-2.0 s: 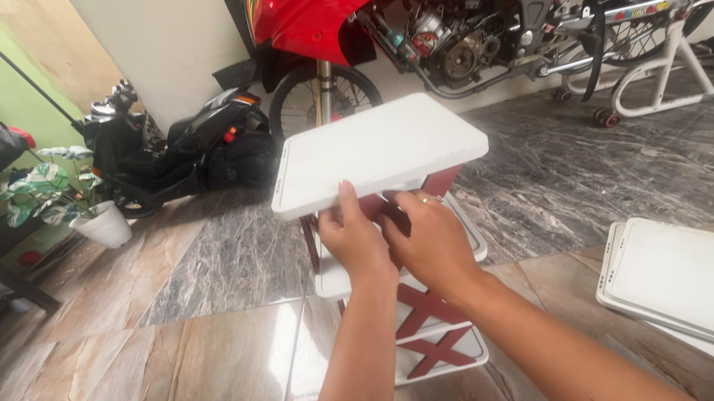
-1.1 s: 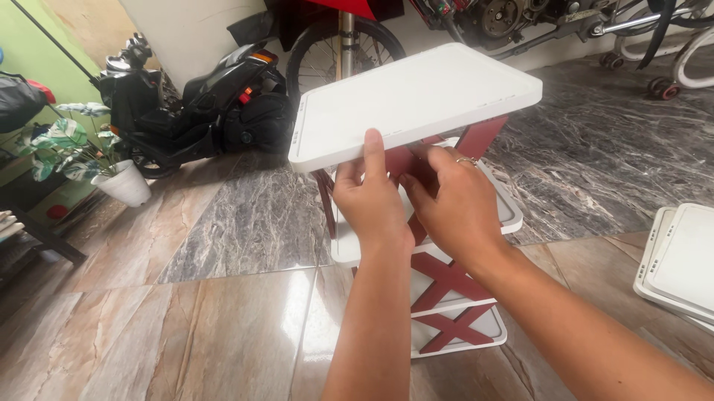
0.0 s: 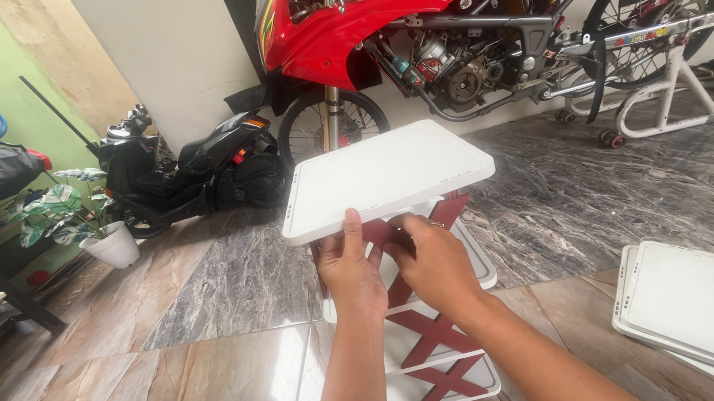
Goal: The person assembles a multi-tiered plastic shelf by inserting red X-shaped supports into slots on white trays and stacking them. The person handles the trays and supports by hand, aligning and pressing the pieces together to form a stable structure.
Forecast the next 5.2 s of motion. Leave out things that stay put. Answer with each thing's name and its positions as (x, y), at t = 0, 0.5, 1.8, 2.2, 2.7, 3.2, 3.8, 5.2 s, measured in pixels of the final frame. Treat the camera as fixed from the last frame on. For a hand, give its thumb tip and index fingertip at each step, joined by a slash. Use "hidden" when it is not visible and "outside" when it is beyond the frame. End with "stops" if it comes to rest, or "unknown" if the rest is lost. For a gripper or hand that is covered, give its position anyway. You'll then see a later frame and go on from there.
white tiered shelf with red supports: (396, 236) (396, 235) (397, 237) (396, 237) (397, 238) (397, 238) (401, 241) (392, 252)
left hand: (349, 217)/(351, 214) (348, 214)/(355, 215) (347, 214)/(350, 210) (346, 214)/(352, 210) (348, 218)/(350, 210) (368, 233)/(303, 252) (438, 221)/(443, 187) (431, 293)/(373, 314)
right hand: (393, 246)/(395, 233) (392, 248)/(395, 238) (390, 248)/(391, 234) (387, 252)/(392, 239) (393, 252)/(398, 242) (450, 232)/(450, 223) (453, 215)/(448, 212) (476, 266)/(478, 252)

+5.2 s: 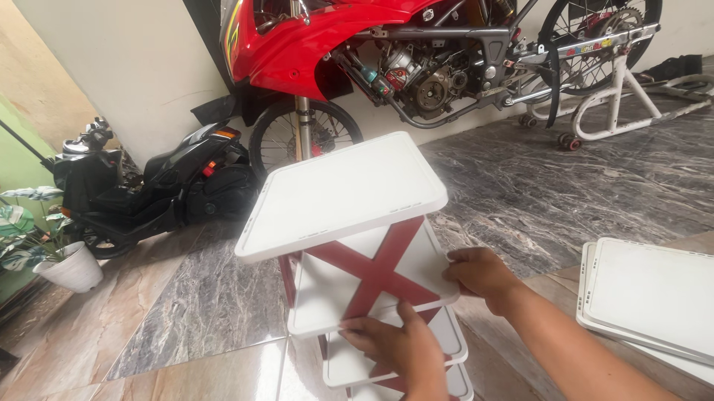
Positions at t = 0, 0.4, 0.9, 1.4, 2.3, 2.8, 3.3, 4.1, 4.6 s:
white tiered shelf with red supports: (363, 262) (378, 259) (378, 258) (385, 255) (403, 263) (403, 261) (392, 265) (404, 256) (408, 254)
left hand: (402, 302)/(345, 326) (374, 296)/(334, 296) (395, 298)/(332, 303) (363, 300)/(325, 290) (344, 310)/(336, 289) (267, 246)/(276, 235) (286, 213)/(288, 214) (306, 209)/(306, 213) (305, 208)/(307, 213)
right hand: (445, 271)/(447, 257) (435, 298)/(431, 289) (404, 312)/(408, 307) (389, 319)/(404, 340) (473, 258)/(476, 244) (539, 185)/(524, 156) (385, 195)/(361, 178) (341, 201)/(302, 193) (342, 198)/(306, 199)

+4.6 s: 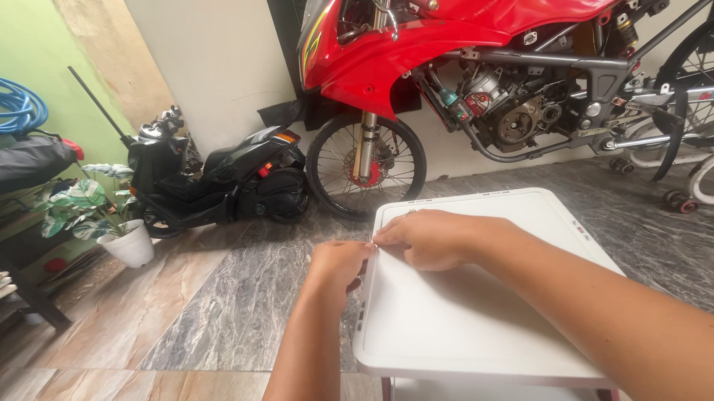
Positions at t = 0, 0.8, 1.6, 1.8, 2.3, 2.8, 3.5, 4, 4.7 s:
white tiered shelf with red supports: (485, 329) (480, 327) (486, 333) (491, 334) (484, 328) (485, 335) (478, 338) (471, 342) (471, 330)
left hand: (370, 248)/(371, 252) (364, 278)/(370, 281) (368, 295)/(370, 299) (370, 297)/(369, 300) (365, 282)/(383, 252) (377, 285)/(398, 284) (462, 277)/(450, 261) (552, 299)/(551, 285) (568, 305)/(551, 262)
right hand: (418, 251)/(375, 242) (378, 281)/(380, 238) (383, 299)/(389, 247) (385, 303)/(388, 248) (390, 282)/(395, 247) (397, 290)/(400, 255) (542, 264)/(531, 244) (573, 276)/(559, 264) (605, 236)/(569, 220)

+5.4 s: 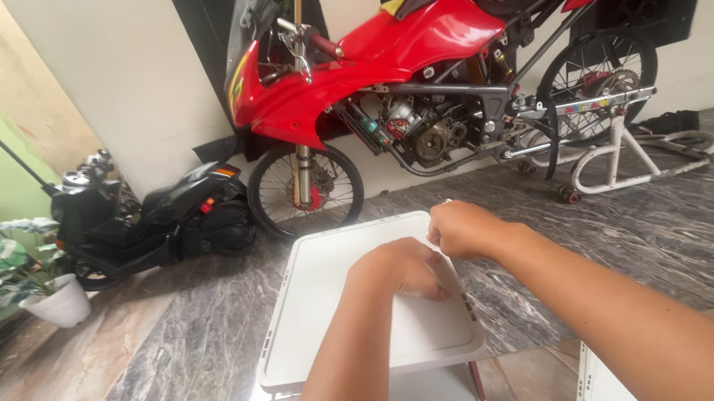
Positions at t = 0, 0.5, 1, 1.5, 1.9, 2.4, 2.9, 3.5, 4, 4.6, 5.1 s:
white tiered shelf with red supports: (374, 332) (383, 319) (391, 317) (392, 314) (396, 312) (398, 310) (397, 312) (396, 328) (394, 335) (384, 345) (392, 341)
left hand: (438, 302)/(436, 276) (404, 281)/(352, 239) (388, 248)/(333, 240) (390, 243)/(333, 227) (391, 247)/(333, 229) (389, 245)/(332, 227) (386, 250)/(327, 230) (386, 247)/(322, 231) (368, 263)/(335, 264) (355, 262)/(327, 257) (326, 277)/(313, 271)
right hand: (453, 240)/(437, 239) (419, 232)/(404, 211) (412, 232)/(398, 211) (379, 204)/(384, 185) (382, 181)/(385, 185) (347, 193)/(354, 188) (331, 187)/(330, 182) (371, 223)/(375, 202) (380, 232)/(387, 214) (395, 242)/(390, 226) (388, 250)/(392, 235)

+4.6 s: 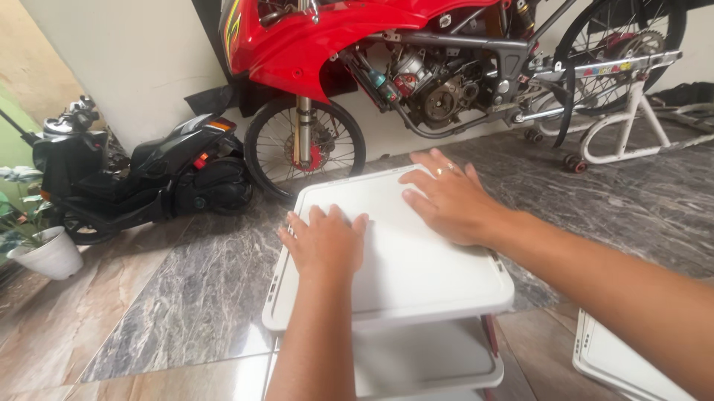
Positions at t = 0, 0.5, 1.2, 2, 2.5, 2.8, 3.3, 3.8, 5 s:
white tiered shelf with red supports: (390, 299) (399, 291) (396, 292) (380, 293) (357, 285) (361, 282) (341, 280) (341, 282) (299, 302)
left hand: (362, 216)/(332, 212) (332, 231)/(318, 225) (308, 192)/(302, 184) (275, 241)/(265, 256) (269, 253)/(263, 262) (303, 238)/(280, 234) (390, 249)/(388, 208) (362, 267)/(384, 222) (585, 310)/(572, 262)
right hand: (408, 195)/(401, 180) (400, 203)/(402, 189) (395, 203)/(396, 186) (420, 207)/(428, 182) (413, 210)/(412, 189) (424, 207)/(422, 190) (447, 231)/(432, 200) (447, 242)/(426, 204) (655, 282)/(623, 256)

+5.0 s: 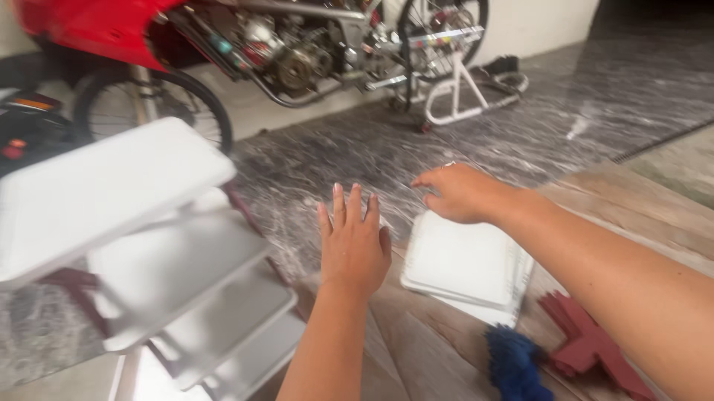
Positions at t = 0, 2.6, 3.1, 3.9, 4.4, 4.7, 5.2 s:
red X-shaped support: (591, 340) hidden hidden (589, 326) (544, 300) (504, 286) (456, 277)
left hand: (382, 232)/(371, 194) (524, 326)/(513, 300) (516, 328)/(507, 303) (494, 303)/(487, 282) (496, 300)/(480, 278) (497, 282)/(478, 269) (447, 282)/(444, 274)

